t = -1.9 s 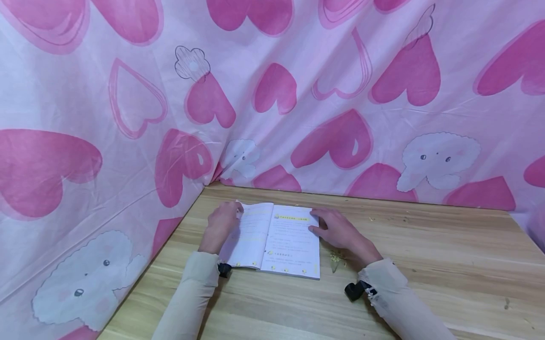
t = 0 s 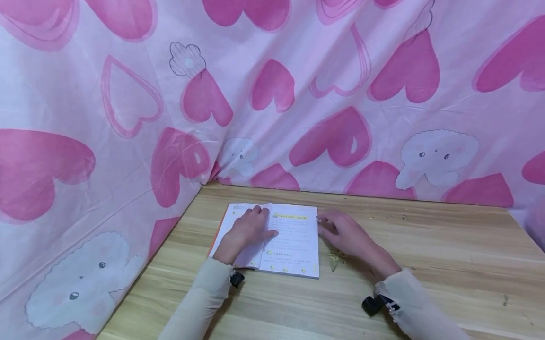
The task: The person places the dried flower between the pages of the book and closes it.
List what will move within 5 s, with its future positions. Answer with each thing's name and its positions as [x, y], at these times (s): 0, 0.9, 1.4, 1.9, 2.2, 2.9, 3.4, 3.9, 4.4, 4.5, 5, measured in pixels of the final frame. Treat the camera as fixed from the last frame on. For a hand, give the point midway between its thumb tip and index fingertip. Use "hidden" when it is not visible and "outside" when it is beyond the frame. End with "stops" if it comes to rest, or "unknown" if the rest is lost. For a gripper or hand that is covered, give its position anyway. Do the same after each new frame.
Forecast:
branched yellow dried flower sprig: [336, 257] [336, 242] [336, 235] [335, 235] [333, 237] [330, 245] [330, 242] [326, 236] [310, 233] [305, 233] [289, 233]
right hand: [319, 225] [335, 262] [338, 243] [343, 246] [345, 245] [346, 249] [349, 248] [346, 240] [329, 238] [324, 238] [306, 237]

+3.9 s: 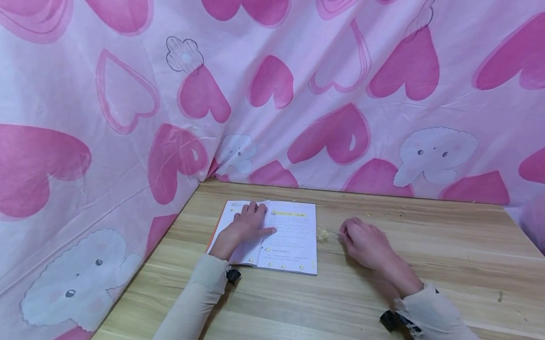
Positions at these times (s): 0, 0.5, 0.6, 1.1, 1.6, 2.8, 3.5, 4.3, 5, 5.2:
branched yellow dried flower sprig: [324, 234] [309, 231] [303, 231] [287, 230] [286, 232] [299, 237] [299, 233] [291, 229] hidden hidden
left hand: [271, 222] [268, 220] [268, 221] [268, 220] [268, 221] [289, 229] [299, 237] [315, 256] [313, 246] [311, 242]
right hand: [344, 238] [327, 236] [323, 236] [304, 235] [304, 235] [311, 220] [312, 219] [312, 220] [316, 215] [317, 213]

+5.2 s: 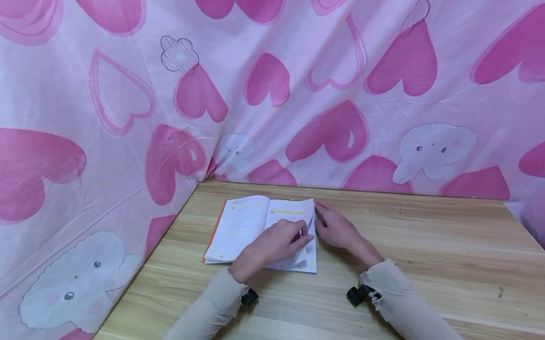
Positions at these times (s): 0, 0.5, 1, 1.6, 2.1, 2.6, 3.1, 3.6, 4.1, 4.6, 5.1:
left hand: [310, 241] [295, 231] [288, 219] [282, 205] [252, 193] [233, 203] [232, 216] [241, 211] [267, 217] stops

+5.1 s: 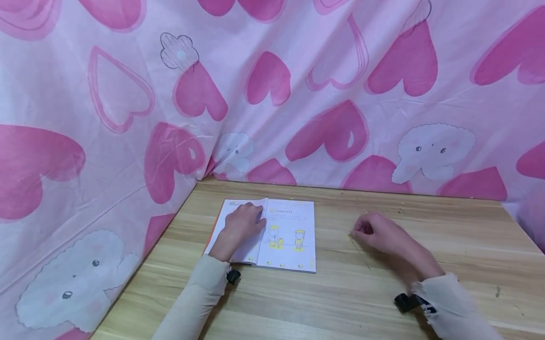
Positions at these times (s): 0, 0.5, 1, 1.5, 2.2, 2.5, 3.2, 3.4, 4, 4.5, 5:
single-stem dried flower: [353, 241] [346, 242] [346, 243] [345, 239] [326, 230] [312, 224] [286, 221] stops
left hand: [264, 218] [263, 221] [262, 221] [263, 221] [264, 217] [267, 221] [268, 227] [268, 227] [268, 225] [272, 220] [308, 254]
right hand: [355, 237] [353, 249] [362, 251] [361, 248] [341, 239] [329, 236] [301, 233] [298, 234] [305, 214] stops

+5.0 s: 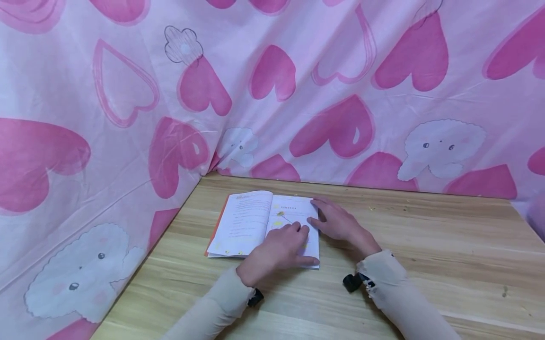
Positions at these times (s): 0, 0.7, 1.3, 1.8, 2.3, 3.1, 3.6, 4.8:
left hand: [311, 251] [315, 245] [298, 229] [286, 210] [260, 194] [238, 206] [239, 208] [264, 184]

